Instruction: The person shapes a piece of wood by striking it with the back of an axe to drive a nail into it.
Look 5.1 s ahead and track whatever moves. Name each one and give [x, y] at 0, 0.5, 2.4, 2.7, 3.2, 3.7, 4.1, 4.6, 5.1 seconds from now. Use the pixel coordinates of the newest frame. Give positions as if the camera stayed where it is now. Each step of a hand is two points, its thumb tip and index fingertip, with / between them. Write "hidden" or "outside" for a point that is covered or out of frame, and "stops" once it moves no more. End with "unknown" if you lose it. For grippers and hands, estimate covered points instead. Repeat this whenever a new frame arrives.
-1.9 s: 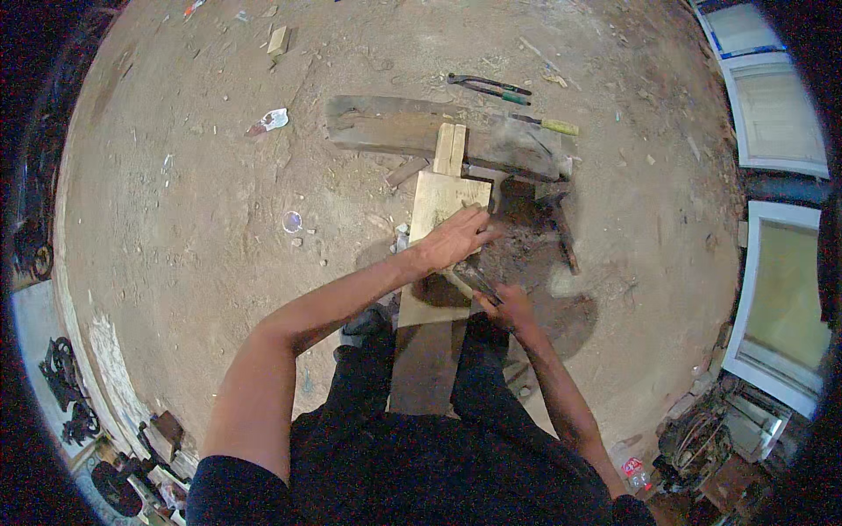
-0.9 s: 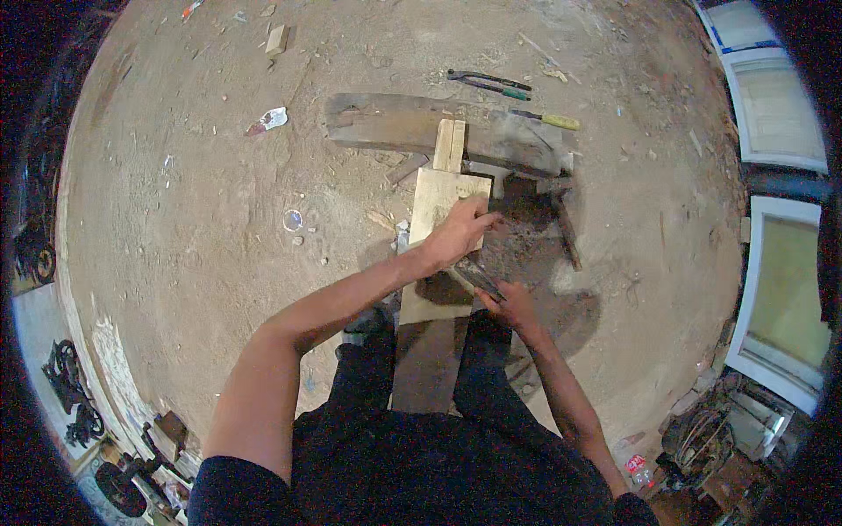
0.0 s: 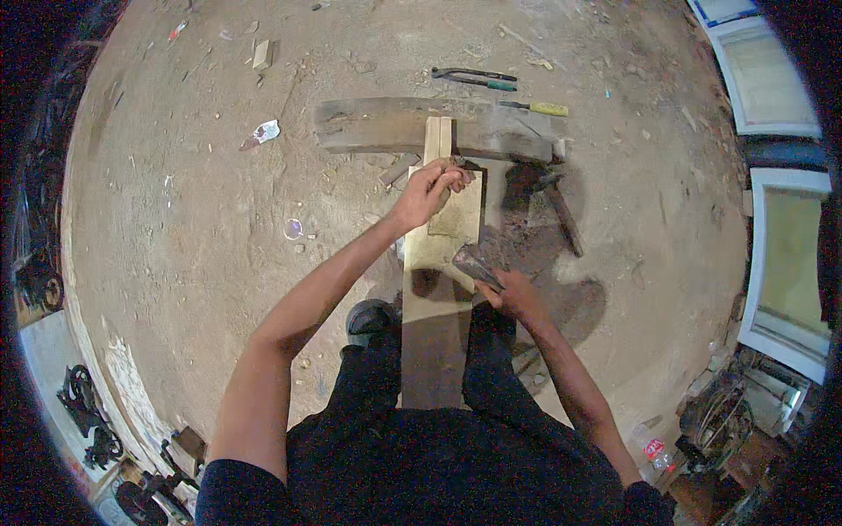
axe with dark head and wooden handle: [474, 264] [474, 265] [475, 264] [500, 248] [513, 177] [490, 183] [492, 196] [490, 197] [515, 202]
left hand: [457, 173]/[464, 180] [465, 174]/[475, 175] [460, 181]/[471, 184] [474, 186]/[478, 193] [470, 193]/[471, 196] [466, 193]/[468, 196] [465, 192]/[472, 188] [463, 193]/[470, 190] [476, 193]/[476, 178]
right hand: [479, 286]/[486, 275] [477, 287]/[486, 274] [479, 285]/[486, 273] [489, 276]/[491, 275] [502, 216]/[508, 207] [487, 218]/[494, 217] [485, 219]/[500, 216] [485, 222]/[498, 221] [501, 232]/[507, 230]

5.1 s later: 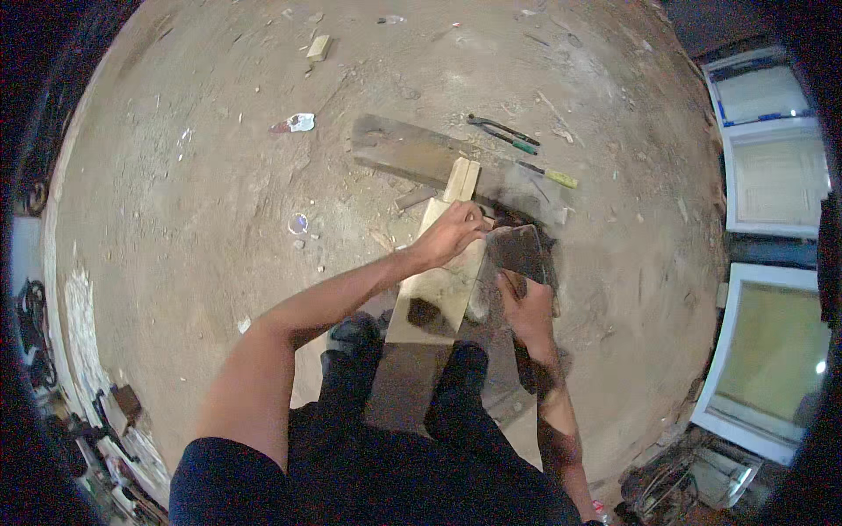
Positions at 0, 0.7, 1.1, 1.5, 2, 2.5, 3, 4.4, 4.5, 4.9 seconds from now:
axe with dark head and wooden handle: [518, 252] [555, 254] [558, 221] [511, 222] [526, 224] [558, 227] [551, 218] [527, 228] [557, 235] [551, 246]
right hand: [501, 275]/[504, 275] [523, 275]/[523, 278] [521, 246]/[522, 254] [500, 253]/[505, 260] [498, 248]/[499, 259] [519, 247]/[518, 257] [516, 242]/[514, 254] [506, 247]/[507, 253] [515, 250]/[513, 264] [510, 267]/[507, 270]

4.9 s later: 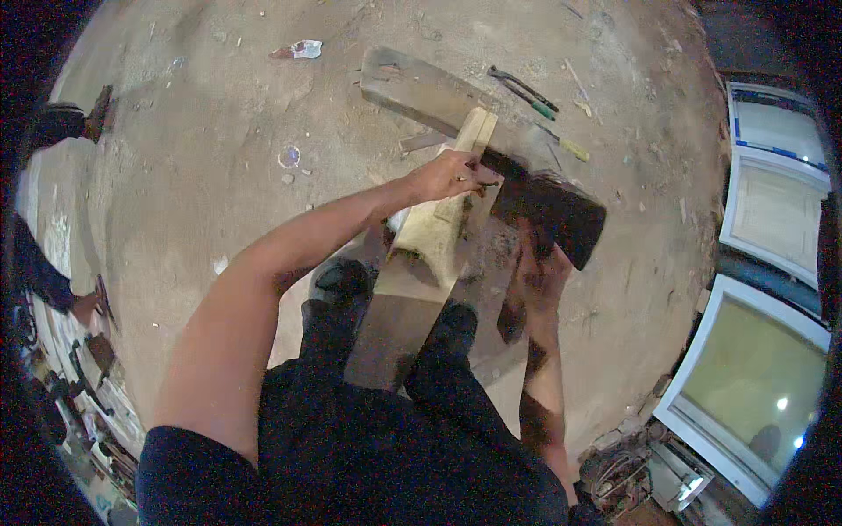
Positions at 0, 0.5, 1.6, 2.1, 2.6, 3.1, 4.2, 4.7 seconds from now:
axe with dark head and wooden handle: [564, 217] [576, 232] [514, 252] [488, 278] stops
small bunch of nails: hidden hidden hidden [485, 171] [491, 163] [484, 159] [477, 152] [449, 165]
left hand: [478, 193]/[483, 188] [479, 192]/[495, 181] [490, 193]/[494, 190] [483, 166]/[482, 181] [492, 151]/[486, 170] [485, 142]/[485, 160] [478, 135]/[484, 144] [444, 136]/[453, 145]
right hand: [518, 231]/[514, 234] [523, 230]/[521, 233] [498, 269]/[505, 280] [475, 292]/[476, 305] stops

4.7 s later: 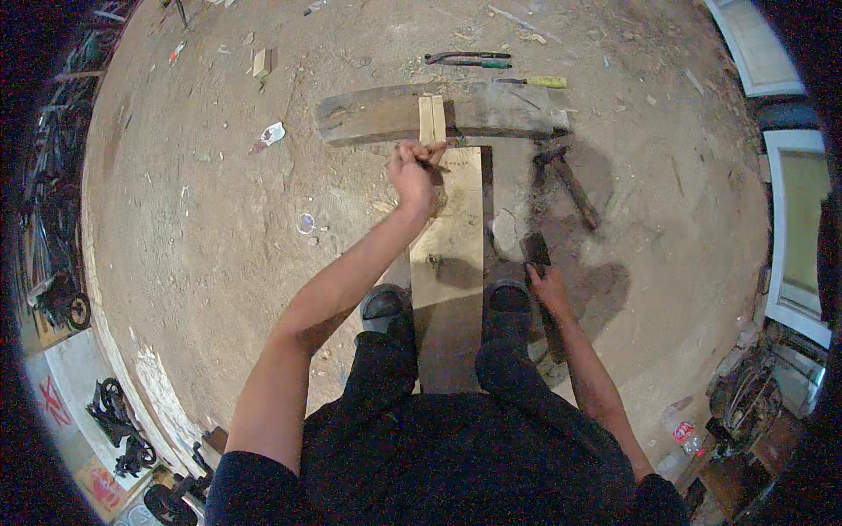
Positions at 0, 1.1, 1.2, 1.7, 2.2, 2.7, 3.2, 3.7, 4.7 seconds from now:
axe with dark head and wooden handle: [535, 250] [536, 256] [537, 254] [539, 251] [539, 249] [539, 249] [538, 250] [540, 252] [500, 169]
left hand: [410, 142]/[422, 145] [451, 170]/[459, 167] [450, 170]/[458, 166] [455, 166]/[459, 164] [451, 159]/[454, 157] [451, 162]/[456, 160] [457, 170]/[462, 167] [458, 177]/[464, 169] [461, 181]/[469, 174]
right hand: [531, 267]/[536, 273] [531, 273]/[539, 274] [532, 274]/[542, 272] [535, 272]/[544, 265] [536, 272]/[543, 265] [533, 273]/[542, 268] [533, 274]/[543, 266] [536, 273]/[543, 269] [497, 203]/[503, 195]

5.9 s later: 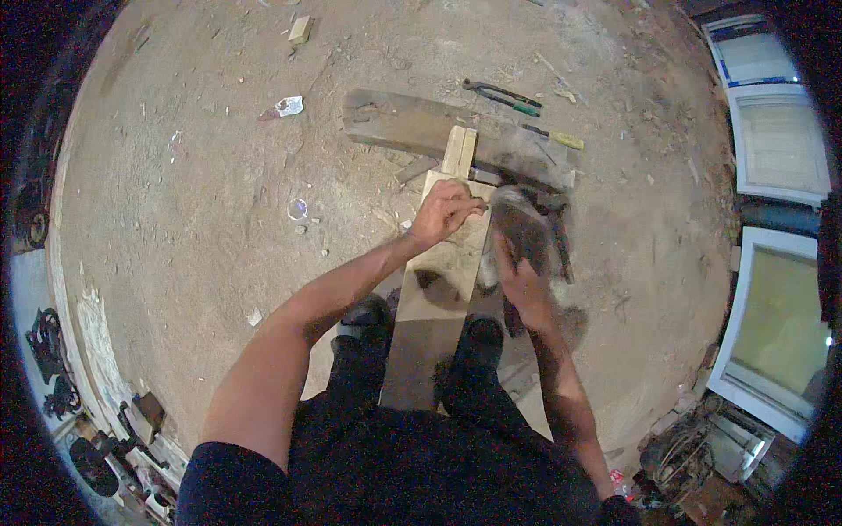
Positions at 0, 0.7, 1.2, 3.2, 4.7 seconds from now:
axe with dark head and wooden handle: [521, 230] [533, 241] [568, 258] [518, 223] [500, 291]
left hand: [472, 213]/[480, 208] [473, 211]/[480, 205] [480, 219]/[483, 180] [477, 236]/[467, 168] [425, 128]/[440, 134]
right hand: [495, 244]/[500, 248] [497, 263]/[506, 246] [527, 266]/[525, 285] [500, 246]/[505, 251] [493, 309]/[498, 303]

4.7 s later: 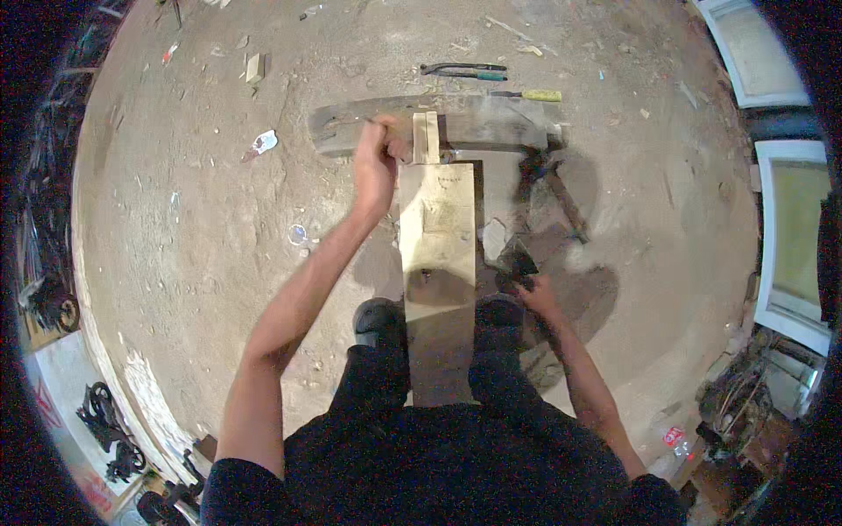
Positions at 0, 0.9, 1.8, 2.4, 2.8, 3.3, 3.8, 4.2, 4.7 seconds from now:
small bunch of nails: [374, 122] [463, 198] [453, 195] [454, 196] [454, 196] [454, 195] [455, 194] stops
left hand: [383, 126]/[401, 128] [472, 233]/[486, 223] [469, 230]/[485, 217] [470, 231]/[486, 219] [470, 232]/[485, 221] [467, 231]/[486, 218] stops

